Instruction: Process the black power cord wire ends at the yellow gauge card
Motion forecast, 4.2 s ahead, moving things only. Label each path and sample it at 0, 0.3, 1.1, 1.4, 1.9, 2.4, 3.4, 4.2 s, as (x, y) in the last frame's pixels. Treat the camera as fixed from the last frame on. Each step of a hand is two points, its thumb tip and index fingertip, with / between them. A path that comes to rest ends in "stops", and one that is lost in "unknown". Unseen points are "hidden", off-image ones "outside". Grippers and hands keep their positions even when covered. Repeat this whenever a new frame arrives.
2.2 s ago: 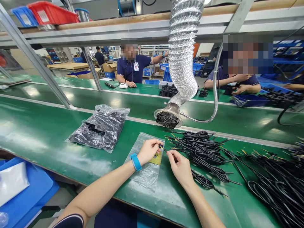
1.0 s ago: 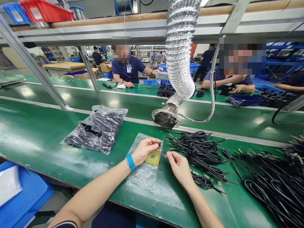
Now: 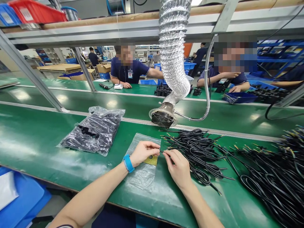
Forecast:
bundled black power cord: (199, 177) (198, 177) (195, 178) (195, 176) (185, 180) (185, 179) (199, 176) (199, 176)
bundled black power cord: (208, 168) (208, 168) (208, 168) (208, 168) (208, 169) (208, 170) (195, 173) (204, 174)
small black strain relief sleeve: (158, 151) (159, 152) (160, 152) (161, 155) (165, 187) (164, 186) (162, 191) (162, 191)
left hand: (161, 150)/(160, 147) (161, 151)/(161, 148) (159, 152)/(159, 141) (160, 155)/(162, 144) (161, 191)/(171, 192) (164, 196)/(169, 194) (96, 134)/(98, 134) (120, 130)/(121, 126)
right hand: (165, 153)/(162, 153) (166, 153)/(163, 154) (164, 153)/(160, 153) (164, 154)/(161, 159) (183, 146)/(184, 142) (184, 145)/(181, 142) (160, 160)/(156, 158) (166, 154)/(162, 155)

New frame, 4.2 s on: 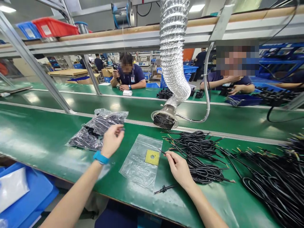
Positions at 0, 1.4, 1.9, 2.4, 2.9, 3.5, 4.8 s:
small black strain relief sleeve: (122, 129) (160, 146) (161, 149) (164, 155) stops
left hand: (123, 130)/(124, 126) (161, 144)/(163, 145) (162, 149)/(165, 147) (162, 156)/(168, 148) (161, 154)/(162, 144) (162, 154)/(162, 145) (163, 155)/(168, 144)
right hand: (168, 154)/(163, 155) (169, 153)/(166, 152) (169, 154)/(165, 154) (168, 154)/(165, 161) (167, 156)/(164, 161) (167, 155)/(164, 161) (168, 153)/(164, 158)

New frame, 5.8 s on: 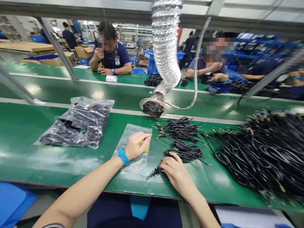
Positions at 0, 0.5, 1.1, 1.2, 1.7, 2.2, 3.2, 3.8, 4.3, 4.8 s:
bundled black power cord: (179, 156) (275, 156) hidden hidden hidden hidden hidden hidden hidden hidden
bundled black power cord: (182, 154) (294, 158) hidden hidden hidden hidden hidden hidden hidden hidden
bundled black power cord: hidden hidden hidden hidden (195, 154) (190, 154) (182, 154) (183, 156) stops
small black strain relief sleeve: (156, 172) outside hidden hidden hidden hidden hidden hidden hidden hidden
small black strain relief sleeve: (158, 169) outside hidden hidden hidden hidden hidden hidden hidden hidden
small black strain relief sleeve: hidden hidden hidden hidden hidden hidden (119, 114) (149, 134) stops
left hand: (148, 138)/(151, 137) (150, 141)/(152, 141) (152, 143)/(154, 144) (153, 143)/(154, 145) (118, 129)/(117, 133) (81, 126)/(82, 124) (119, 113)/(118, 113) (151, 133)/(154, 129) stops
right hand: (163, 166)/(158, 168) outside (272, 128)/(270, 135) (262, 127)/(263, 131) (167, 134)/(166, 136) unknown

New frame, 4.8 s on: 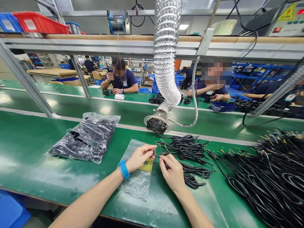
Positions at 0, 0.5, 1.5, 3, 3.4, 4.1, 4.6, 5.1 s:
bundled black power cord: (190, 181) (190, 180) (190, 179) (189, 177) (176, 186) (179, 194) (179, 199) (179, 199)
bundled black power cord: (200, 172) (200, 172) (200, 172) (200, 172) (200, 172) (200, 172) (198, 171) (177, 168)
small black strain relief sleeve: (154, 153) (156, 157) (156, 158) (156, 160) (159, 182) (159, 195) (158, 197) (158, 197)
left hand: (155, 152)/(159, 148) (158, 157)/(158, 153) (155, 158)/(160, 147) (154, 160)/(160, 151) (161, 188)/(164, 186) (165, 208)/(167, 204) (165, 183)/(164, 187) (169, 197)/(164, 197)
right hand: (161, 158)/(157, 157) (161, 158)/(156, 159) (160, 158)/(156, 164) (160, 162)/(160, 162) (177, 187)/(174, 185) (180, 179)/(179, 174) (171, 155)/(167, 155) (153, 162)/(151, 167)

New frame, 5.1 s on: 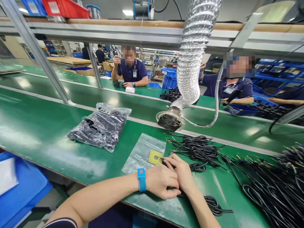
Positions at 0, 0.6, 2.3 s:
left hand: (179, 193)/(174, 192) (180, 180)/(176, 183) unknown
right hand: (166, 158)/(162, 162) (167, 164)/(162, 165) (168, 160)/(166, 163)

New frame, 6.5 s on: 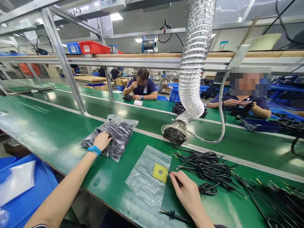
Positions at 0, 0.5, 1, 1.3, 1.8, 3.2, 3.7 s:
bundled black power cord: (207, 189) (207, 189) (212, 190) (198, 212) (193, 212) (192, 211) (193, 214)
small black strain relief sleeve: hidden hidden (109, 134) (128, 142) (166, 156) (168, 156) (169, 158)
left hand: (110, 137)/(109, 139) (112, 135)/(111, 135) (110, 135)/(110, 132) (146, 142)/(143, 138) (168, 160)/(168, 155) (168, 159)/(170, 153) (169, 157)/(169, 156)
right hand: (171, 174)/(169, 176) (176, 172)/(171, 175) (178, 172)/(173, 175) (180, 162)/(175, 165) (175, 161)/(172, 164) (173, 161)/(169, 165) (173, 162)/(168, 165)

